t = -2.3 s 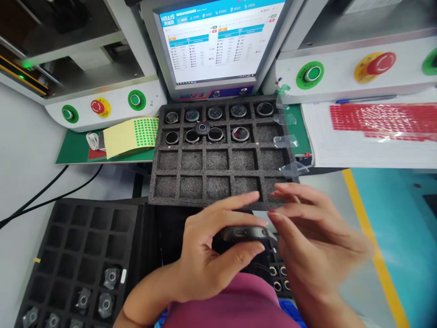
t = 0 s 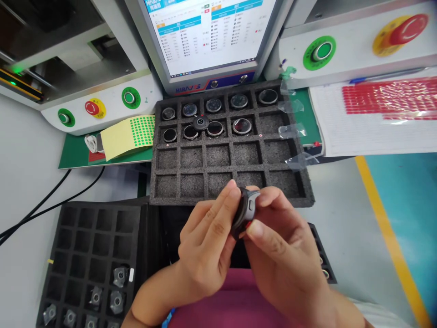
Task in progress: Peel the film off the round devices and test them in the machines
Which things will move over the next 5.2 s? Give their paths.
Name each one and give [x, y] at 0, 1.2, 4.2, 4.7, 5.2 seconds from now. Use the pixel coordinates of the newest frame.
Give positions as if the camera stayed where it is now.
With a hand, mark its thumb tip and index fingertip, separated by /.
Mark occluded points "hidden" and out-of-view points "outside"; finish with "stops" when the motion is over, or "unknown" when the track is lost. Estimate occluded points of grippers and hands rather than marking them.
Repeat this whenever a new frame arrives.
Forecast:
round black watch device: [244, 211] [244, 220] hidden hidden [207, 292]
left hand: [231, 230]/[242, 186] [233, 231]/[245, 214] unknown
right hand: [244, 223]/[258, 217] [247, 218]/[232, 217] unknown

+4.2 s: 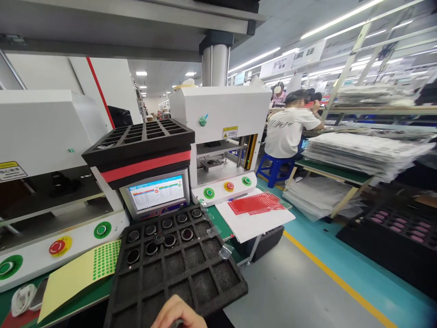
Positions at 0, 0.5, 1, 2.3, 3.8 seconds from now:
round black watch device: hidden hidden outside [187, 225] [181, 222]

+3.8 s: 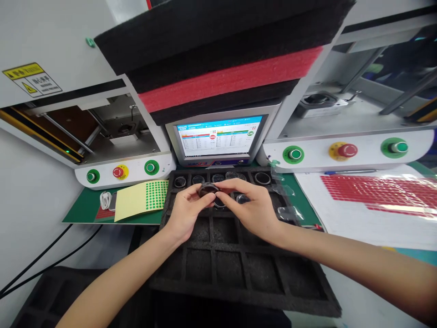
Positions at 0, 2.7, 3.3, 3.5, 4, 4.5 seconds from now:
round black watch device: hidden [127, 164] [192, 259] [207, 301] outside [226, 322]
round black watch device: [317, 98] [338, 97] [258, 243] stops
small red sticker: hidden hidden [202, 250] [221, 298] hidden hidden
left hand: [221, 193]/[215, 188] [132, 166]/[124, 158] [190, 250]/[202, 252] [207, 296]/[211, 277] outside [223, 325]/[235, 316]
right hand: [217, 191]/[212, 188] [330, 101]/[337, 96] [262, 254]/[255, 247] [254, 286]/[241, 276] outside [246, 324]/outside

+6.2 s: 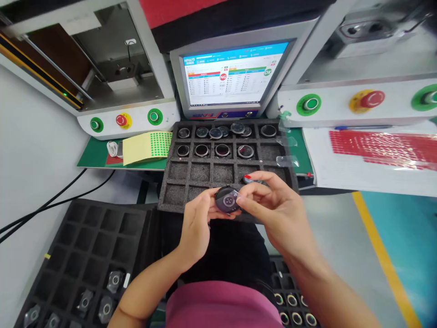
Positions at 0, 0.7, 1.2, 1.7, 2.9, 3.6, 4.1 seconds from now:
round black watch device: [247, 180] [247, 180] [247, 180] [247, 180] [242, 203] [241, 212] [239, 209]
small red sticker: [248, 177] [371, 151] outside hidden hidden [269, 193] [274, 189]
right hand: [238, 196]/[250, 180] [331, 162]/[343, 156] outside [362, 179]/[355, 187] [256, 207]/[275, 193] [253, 211]/[267, 196] [255, 209]/[275, 187]

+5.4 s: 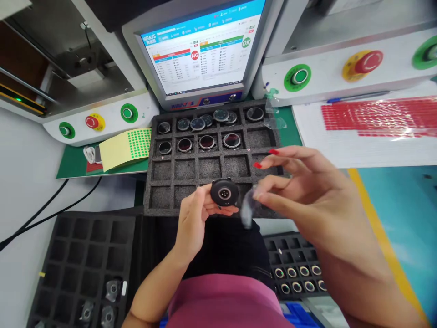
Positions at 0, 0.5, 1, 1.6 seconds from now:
round black watch device: [224, 192] [226, 197] [251, 149] [265, 134]
clear protective film: [248, 208] [228, 196] [251, 149] [263, 135]
small red sticker: [273, 152] [258, 156] [369, 167] [427, 157]
left hand: [206, 182]/[228, 189] [216, 196]/[232, 194] [246, 152]/[247, 152] [257, 137]/[247, 141]
right hand: [260, 194]/[282, 155] [238, 192]/[261, 161] [314, 183]/[370, 171] [364, 169]/[424, 159]

